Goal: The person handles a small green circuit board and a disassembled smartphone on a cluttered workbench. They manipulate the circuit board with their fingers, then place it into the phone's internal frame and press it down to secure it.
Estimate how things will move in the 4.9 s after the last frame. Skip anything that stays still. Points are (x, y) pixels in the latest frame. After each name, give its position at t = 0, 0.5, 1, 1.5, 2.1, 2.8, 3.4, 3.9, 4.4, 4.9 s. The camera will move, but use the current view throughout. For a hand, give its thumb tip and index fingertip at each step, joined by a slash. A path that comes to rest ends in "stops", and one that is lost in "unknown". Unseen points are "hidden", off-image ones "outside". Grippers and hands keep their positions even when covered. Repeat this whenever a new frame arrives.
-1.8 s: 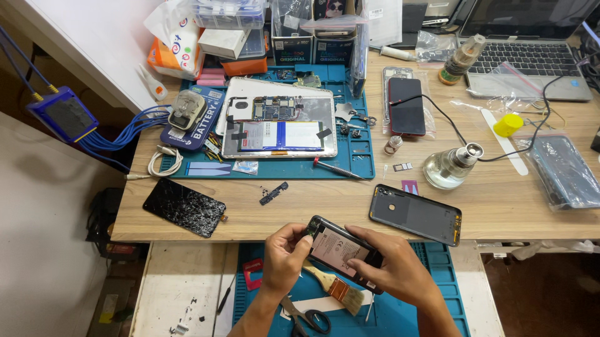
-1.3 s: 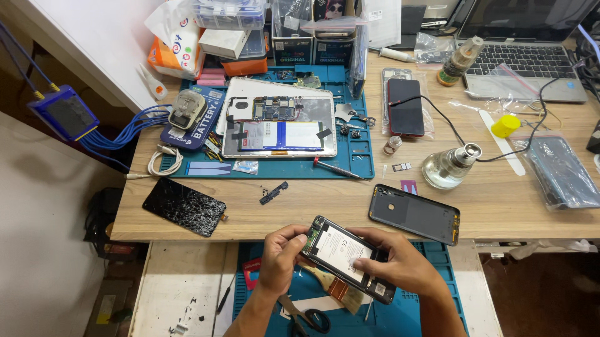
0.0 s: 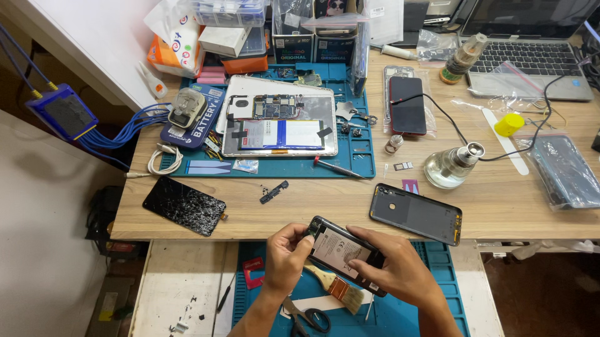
disassembled smartphone with white battery and green circuit board: (344, 254) (343, 254) (345, 254) (345, 253) (345, 253) (344, 254) (345, 254) (365, 274) (304, 213) (305, 211)
left hand: (311, 237)/(317, 238) (309, 238)/(314, 241) (311, 238)/(317, 239) (312, 239)/(317, 238) (311, 238)/(316, 238) (311, 238)/(315, 239) (310, 239)/(314, 239) (300, 236)/(325, 261) (308, 229)/(322, 215) (315, 224)/(326, 211)
right hand: (352, 262)/(349, 227) (351, 263)/(346, 229) (352, 262)/(348, 228) (352, 262)/(349, 228) (352, 262)/(349, 227) (351, 262)/(348, 228) (351, 263)/(346, 228) (370, 282)/(353, 246) (395, 190)/(400, 168) (352, 236)/(346, 231)

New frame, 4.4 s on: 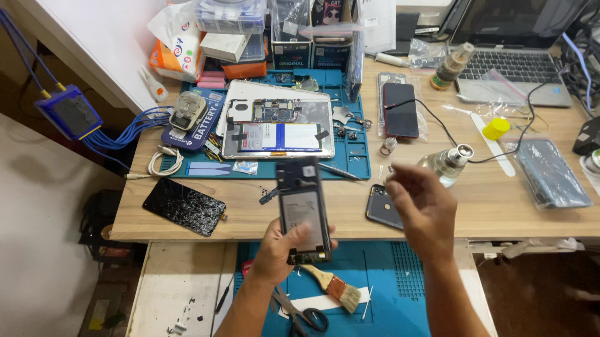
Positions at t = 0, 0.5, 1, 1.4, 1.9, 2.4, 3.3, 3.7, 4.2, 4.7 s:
disassembled smartphone with white battery and green circuit board: (303, 211) (303, 209) (305, 212) (305, 211) (306, 212) (312, 218) (355, 231) (329, 230) (337, 255) (336, 256)
left hand: (307, 226)/(320, 212) (313, 222)/(324, 210) (317, 227)/(322, 214) (318, 225)/(327, 215) (314, 223)/(322, 209) (315, 229)/(322, 214) (295, 212)/(324, 211) (301, 220)/(302, 200) (315, 226)/(324, 216) (320, 228)/(325, 221)
right hand: (389, 187)/(394, 167) (348, 234)/(343, 229) (337, 243)/(340, 232) (336, 243)/(336, 226) (347, 239)/(342, 216) (324, 267)/(332, 249) (392, 226)/(386, 212) (354, 254)/(354, 227) (337, 252)/(336, 227) (334, 256)/(338, 228)

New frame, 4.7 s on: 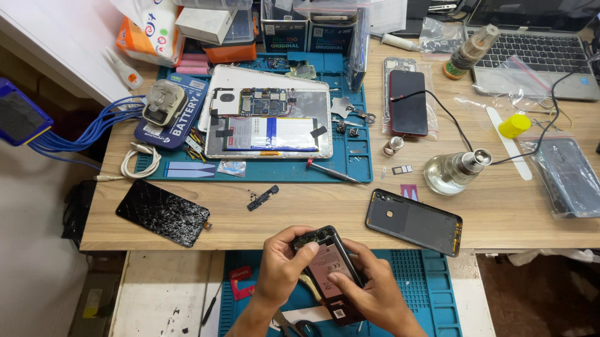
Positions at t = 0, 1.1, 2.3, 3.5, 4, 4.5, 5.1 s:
disassembled smartphone with white battery and green circuit board: (333, 275) (330, 277) (329, 278) (329, 279) (328, 279) (332, 280) (326, 297)
left hand: (315, 244)/(320, 235) (313, 244)/(318, 239) (309, 242)/(317, 241) (308, 244)/(317, 243) (308, 244)/(316, 245) (308, 245)/(320, 231) (328, 260)/(330, 257)
right hand: (329, 276)/(335, 242) (327, 278)/(333, 244) (326, 278)/(331, 245) (326, 279)/(330, 245) (324, 279)/(330, 246) (332, 275)/(333, 243) (349, 254)/(342, 231)

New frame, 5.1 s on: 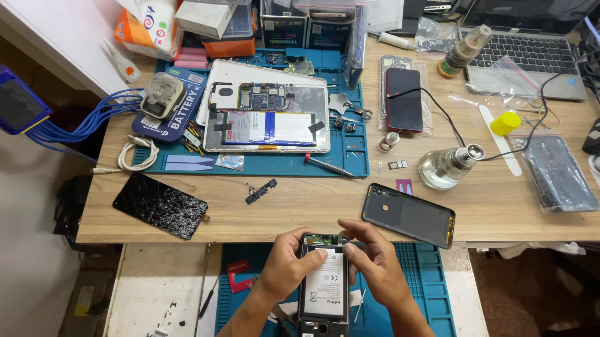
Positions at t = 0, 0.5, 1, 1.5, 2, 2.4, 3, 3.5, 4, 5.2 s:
disassembled smartphone with white battery and green circuit board: (324, 287) (325, 296) (322, 296) (322, 296) (321, 294) (323, 263) (303, 242) (307, 246) stops
left hand: (326, 251)/(328, 248) (333, 260)/(332, 259) (330, 255)/(326, 262) (329, 253)/(325, 264) (326, 251)/(326, 258) (332, 220)/(335, 225) (326, 206)/(331, 204) (329, 205)/(332, 208) stops
right hand: (347, 245)/(339, 224) (336, 249)/(333, 243) (334, 250)/(334, 249) (334, 250)/(336, 252) (333, 248)/(331, 245) (338, 216)/(336, 207) (335, 199)/(331, 197) (333, 201)/(330, 196) stops

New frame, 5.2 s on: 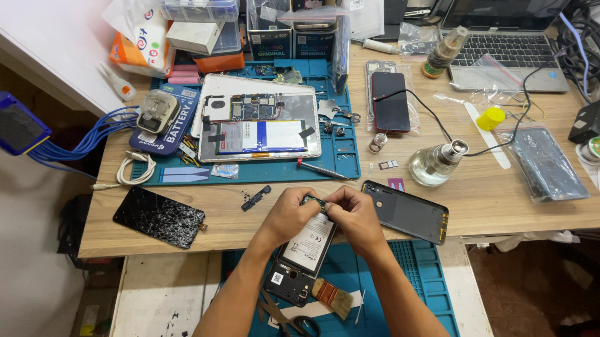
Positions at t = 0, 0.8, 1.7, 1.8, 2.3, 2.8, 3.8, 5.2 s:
disassembled smartphone with white battery and green circuit board: (304, 251) (306, 250) (320, 246) (320, 246) (319, 246) (318, 246) stops
left hand: (317, 206)/(321, 214) (320, 206)/(325, 214) (321, 201)/(330, 206) stops
right hand: (326, 206)/(323, 201) (333, 201)/(326, 198) (342, 202)/(330, 201) (342, 204)/(328, 201) (341, 205)/(329, 202) (343, 206)/(329, 201) (339, 208)/(329, 201) (339, 211)/(328, 204)

